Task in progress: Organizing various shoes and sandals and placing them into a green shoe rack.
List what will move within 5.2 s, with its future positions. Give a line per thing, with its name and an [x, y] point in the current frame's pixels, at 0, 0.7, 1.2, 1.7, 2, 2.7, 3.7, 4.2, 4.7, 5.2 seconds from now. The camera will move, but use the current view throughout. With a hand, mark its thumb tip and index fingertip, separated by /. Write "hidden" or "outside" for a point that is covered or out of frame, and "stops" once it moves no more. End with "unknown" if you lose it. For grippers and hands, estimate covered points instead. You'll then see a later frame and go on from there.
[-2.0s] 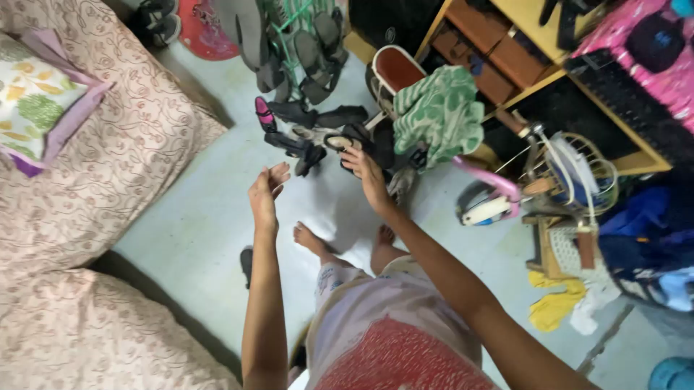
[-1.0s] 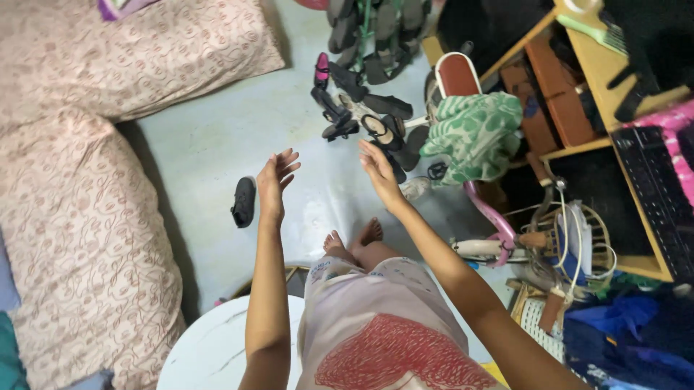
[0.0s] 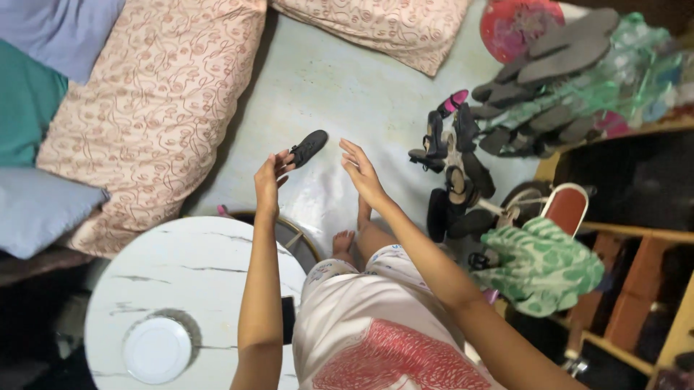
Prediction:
black lace-up shoe: [308, 148] [308, 148] [308, 148] [309, 156] [316, 161] [307, 163] [388, 130] [455, 103] [474, 108] [531, 84]
left hand: [270, 156]/[286, 152] [262, 138]/[271, 135] [267, 135]/[272, 132] [283, 163]/[281, 160] [296, 163]/[291, 165] [285, 173]/[278, 166] [355, 123]/[356, 108] [431, 77]/[443, 65] [463, 72]/[473, 67] [529, 46]/[535, 40]
right hand: [343, 163]/[342, 140] [320, 128]/[317, 110] [310, 130]/[308, 117] [318, 152]/[307, 134] [321, 157]/[306, 141] [316, 154]/[299, 138] [410, 144]/[412, 101] [468, 127]/[503, 81] [486, 125]/[524, 95] [551, 100]/[590, 71]

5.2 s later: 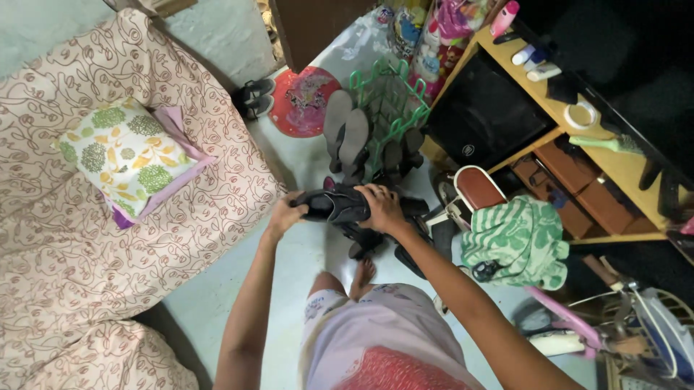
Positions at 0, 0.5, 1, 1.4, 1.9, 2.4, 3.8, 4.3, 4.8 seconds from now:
black lace-up shoe: [338, 206] [317, 144] [268, 75] [261, 36] outside outside [288, 20] [295, 20] [320, 29]
left hand: [305, 208]/[304, 193] [286, 144]/[291, 135] [242, 73]/[249, 70] [239, 42]/[245, 38] [260, 1]/outside outside [285, 4]/[285, 16] [283, 28]/[307, 23] [310, 49]/[334, 45]
right hand: [361, 225]/[356, 188] [337, 165]/[338, 127] [284, 94]/[285, 56] [278, 53]/[278, 16] [292, 9]/outside outside [274, 21]/[294, 27] outside/[305, 30] outside/[313, 25]

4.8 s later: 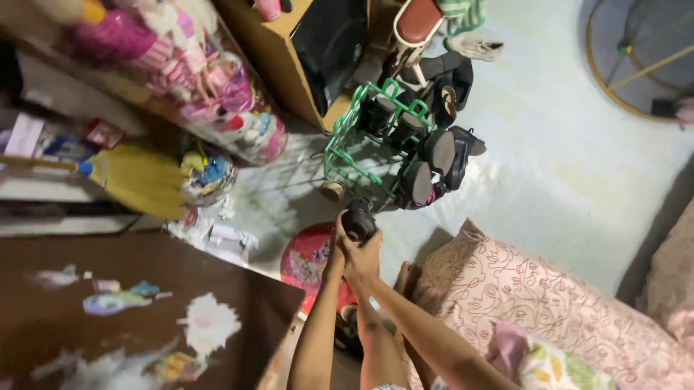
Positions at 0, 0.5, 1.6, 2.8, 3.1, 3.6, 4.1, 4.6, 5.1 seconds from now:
black lace-up shoe: [359, 222] [367, 200] [382, 191] [382, 191] [382, 191] [378, 189] [371, 196] [351, 203] [348, 200]
left hand: [367, 236]/[345, 210] [373, 217]/[352, 192] [384, 194]/[370, 176] [392, 193]/[372, 179] [390, 193]/[373, 179] [386, 199]/[371, 176] [383, 218]/[365, 192] [349, 234]/[342, 227] [358, 197]/[338, 187]
right hand: [342, 236]/[371, 227] [358, 216]/[379, 202] [386, 205]/[386, 196] [389, 207]/[388, 195] [389, 212]/[386, 197] [384, 207]/[387, 194] [390, 196]/[385, 201] [357, 214]/[358, 197] [364, 219]/[367, 207]

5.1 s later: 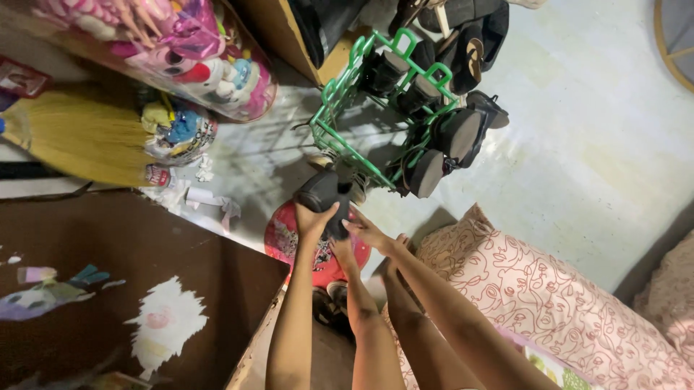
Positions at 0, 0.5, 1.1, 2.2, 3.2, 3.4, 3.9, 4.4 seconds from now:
black lace-up shoe: [326, 200] [341, 189] [342, 198] [353, 182] [325, 200] [324, 205] [323, 200] [338, 182]
left hand: [337, 202]/[314, 186] [354, 196]/[324, 179] [351, 213]/[327, 190] [360, 192]/[338, 179] [317, 221]/[315, 217] [302, 209]/[328, 212] [329, 217]/[328, 214] [347, 226]/[318, 206]
right hand: [344, 224]/[351, 206] [363, 255]/[363, 244] [368, 211]/[357, 213] [368, 213]/[371, 201] [330, 206]/[337, 201] [328, 216]/[333, 208] [341, 226]/[344, 217] [362, 181]/[356, 185]

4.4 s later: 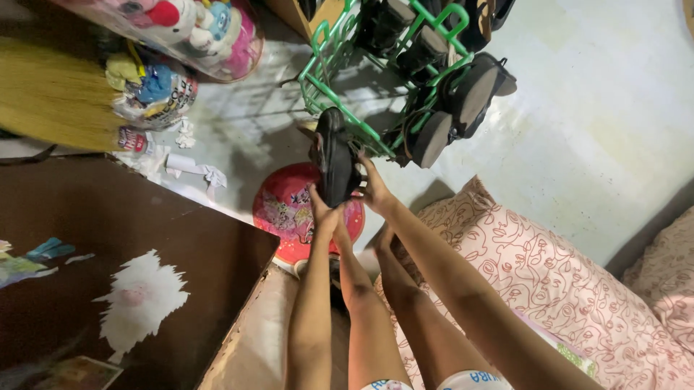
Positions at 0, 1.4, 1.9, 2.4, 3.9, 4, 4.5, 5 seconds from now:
black lace-up shoe: [336, 157] [317, 185] [338, 126] [365, 106] [370, 141] [374, 135] [365, 134] [369, 120]
left hand: [345, 203]/[314, 182] [343, 200]/[336, 186] [320, 145]/[321, 108] [304, 85]/[334, 78] [385, 144]/[382, 97] [387, 141]/[384, 92] [375, 137]/[369, 92] [396, 166]/[365, 85]
right hand: [363, 157]/[355, 160] [362, 161]/[364, 147] [400, 141]/[382, 101] [415, 114]/[412, 100] [363, 166]/[380, 139] [365, 169]/[379, 143] [365, 164]/[374, 155] [376, 140]/[350, 144]

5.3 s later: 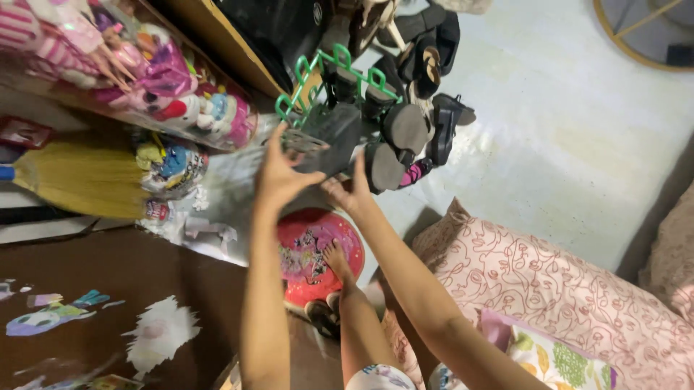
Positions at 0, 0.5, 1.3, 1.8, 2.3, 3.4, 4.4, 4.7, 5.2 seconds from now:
black lace-up shoe: [325, 141] [338, 142] [332, 137] [326, 145] [333, 149] [330, 134] [166, 97] [198, 102] [217, 87]
left hand: [321, 175]/[285, 123] [300, 176]/[296, 136] [339, 160]/[329, 121] [330, 173]/[316, 137] [330, 183]/[325, 147] [336, 159]/[312, 132] [148, 113]/[143, 111] [159, 135]/[167, 116] [194, 109]/[178, 62]
right hand: [361, 157]/[339, 167] [361, 157]/[341, 150] [331, 179]/[356, 141] [340, 158]/[342, 132] [341, 155]/[345, 146] [338, 184]/[344, 155] [216, 116]/[231, 93] [209, 100]/[240, 108] [217, 109]/[234, 87]

